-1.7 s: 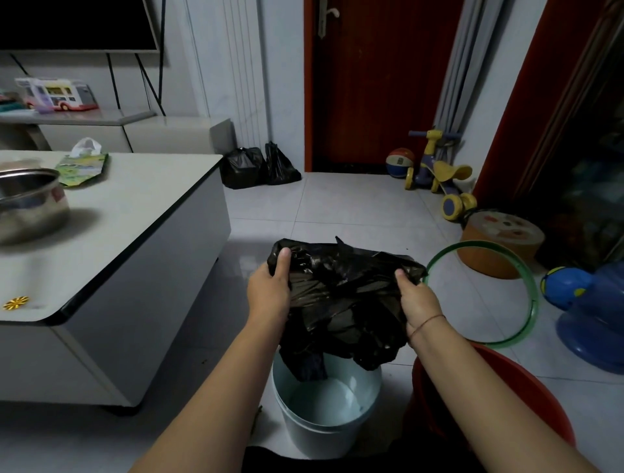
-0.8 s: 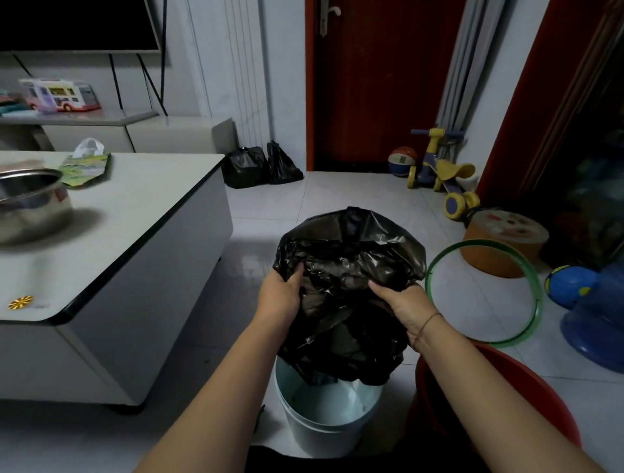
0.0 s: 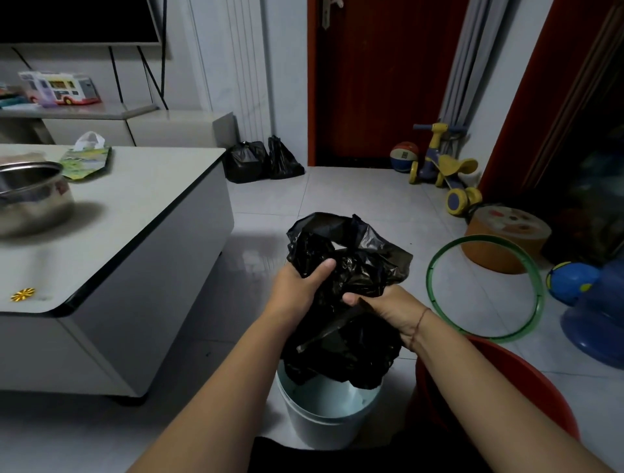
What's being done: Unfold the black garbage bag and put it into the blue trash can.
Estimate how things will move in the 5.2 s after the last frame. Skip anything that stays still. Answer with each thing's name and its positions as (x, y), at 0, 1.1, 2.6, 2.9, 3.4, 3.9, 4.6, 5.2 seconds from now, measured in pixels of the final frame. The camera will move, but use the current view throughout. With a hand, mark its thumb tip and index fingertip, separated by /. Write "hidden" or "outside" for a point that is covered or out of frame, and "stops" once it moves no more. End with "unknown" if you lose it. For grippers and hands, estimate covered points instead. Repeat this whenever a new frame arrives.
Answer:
black garbage bag: (343, 297) (350, 276) (350, 280) (345, 286) (335, 336) (330, 349) (331, 356) (333, 364)
left hand: (331, 257)/(329, 258) (279, 264)/(287, 261) (308, 278)/(300, 273) (306, 288)/(301, 270) (317, 351)/(317, 324) (301, 346)/(289, 311) (316, 362)/(288, 323) (310, 397)/(281, 330)
right hand: (341, 296)/(338, 288) (399, 280)/(400, 278) (377, 283)/(384, 279) (365, 281)/(370, 276) (348, 326)/(350, 326) (340, 329)/(351, 302) (328, 324)/(310, 354) (316, 398)/(320, 377)

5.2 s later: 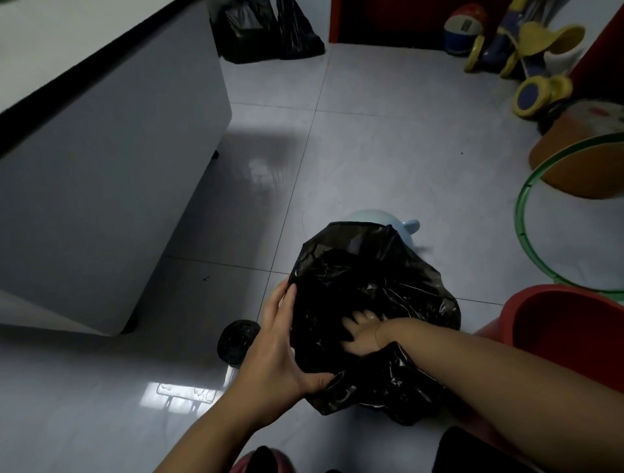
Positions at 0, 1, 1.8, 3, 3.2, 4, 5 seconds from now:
black garbage bag: (369, 314) (368, 337) (364, 323) (363, 328) (364, 328) (362, 333) (363, 334)
left hand: (345, 379)/(301, 276) (313, 393)/(281, 287) (291, 348)/(288, 289) (289, 255)/(319, 272) (286, 238)/(318, 253) (271, 270)/(302, 284) (284, 321)/(282, 348)
right hand: (339, 344)/(342, 315) (446, 375)/(432, 391) (435, 325)/(437, 300) (407, 249)/(395, 251) (394, 251)/(395, 235) (401, 267)/(400, 246) (420, 371)/(428, 382)

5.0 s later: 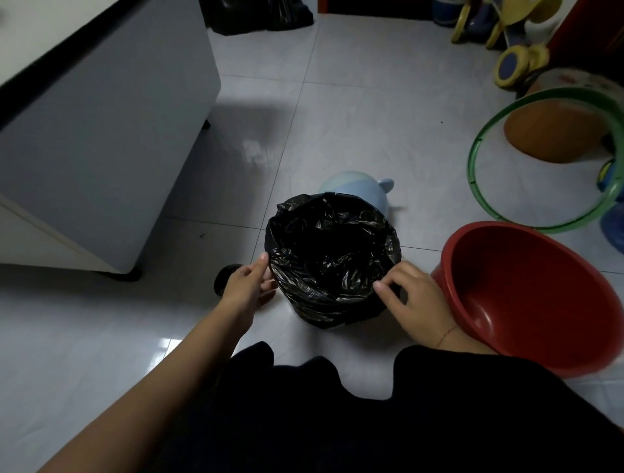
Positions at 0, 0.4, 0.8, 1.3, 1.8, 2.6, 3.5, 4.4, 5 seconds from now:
black garbage bag: (331, 257) (333, 263) (338, 269) (338, 270) (337, 271) (337, 253) (337, 257) (338, 265) (348, 267)
left hand: (268, 252)/(266, 272) (286, 204)/(272, 205) (303, 203)/(301, 199) (284, 197)/(286, 204) (282, 210)/(286, 213) (285, 281)/(286, 292) (290, 323)/(295, 315) (268, 206)/(287, 204) (264, 210)/(283, 203)
right hand: (375, 282)/(381, 291) (356, 206)/(360, 193) (346, 188)/(346, 195) (336, 187)/(341, 198) (341, 181)/(350, 200) (318, 279)/(318, 279) (323, 271)/(322, 276) (314, 226)/(309, 246) (298, 251)/(305, 274)

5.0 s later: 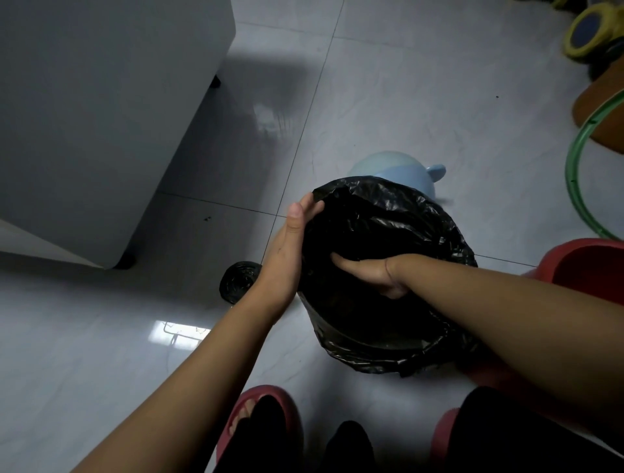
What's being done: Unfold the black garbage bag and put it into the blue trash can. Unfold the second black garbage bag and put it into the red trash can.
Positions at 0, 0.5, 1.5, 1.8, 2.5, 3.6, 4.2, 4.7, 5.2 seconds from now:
roll of black garbage bags: (240, 283) (240, 283) (205, 218) outside hidden hidden hidden hidden hidden
left hand: (295, 206)/(316, 194) (206, 262)/(202, 250) (243, 235)/(171, 206) (442, 16)/outside unknown
right hand: (327, 253)/(330, 278) (341, 258)/(345, 291) (358, 211)/(330, 217) unknown

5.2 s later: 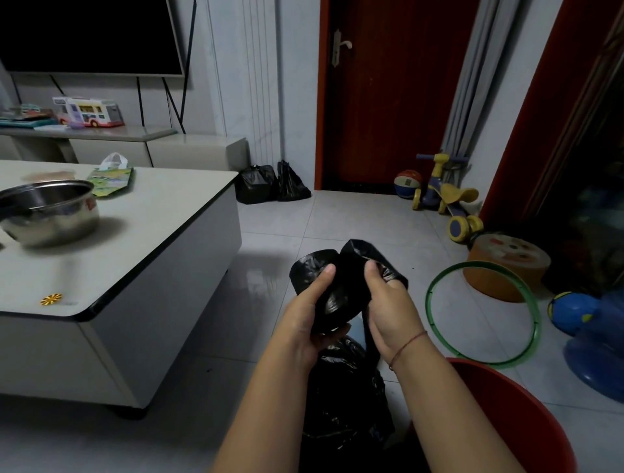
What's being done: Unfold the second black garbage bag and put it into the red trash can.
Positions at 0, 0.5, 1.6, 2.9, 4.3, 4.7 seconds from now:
roll of black garbage bags: (324, 288) (318, 292) (320, 293) (321, 286) (308, 297) (299, 288)
second black garbage bag: (373, 273) (368, 280) (376, 291) (395, 297) (378, 266) (359, 268)
left hand: (341, 270)/(346, 282) (342, 272)/(346, 285) (338, 271)/(332, 275) (343, 276)/(317, 263) (333, 284)/(315, 301) unknown
right hand: (365, 261)/(344, 264) (376, 252)/(351, 257) (379, 257)/(356, 248) (399, 253)/(375, 255) (351, 242)/(341, 243) (342, 241)/(333, 252)

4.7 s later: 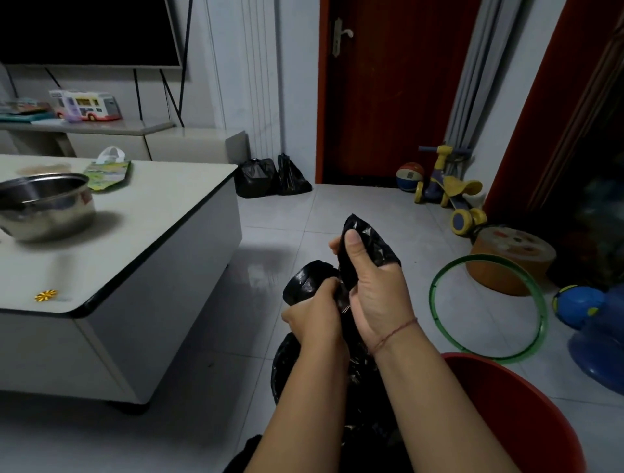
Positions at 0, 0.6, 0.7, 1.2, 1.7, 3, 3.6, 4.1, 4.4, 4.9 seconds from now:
roll of black garbage bags: (300, 282) (285, 267) (270, 269) (226, 364) (250, 405) hidden hidden (247, 410) stops
second black garbage bag: (363, 261) (351, 278) (346, 287) (335, 326) (330, 346) (382, 248) (379, 289) (369, 322) (381, 300) (357, 291)
right hand: (345, 233)/(336, 245) (351, 235)/(338, 242) (342, 239)/(328, 247) (323, 309)/(315, 319) (319, 344)/(314, 349) (424, 110)/(438, 152) (414, 233)/(385, 226) (367, 308)/(358, 283) (369, 268)/(377, 273) (366, 245)/(357, 262)

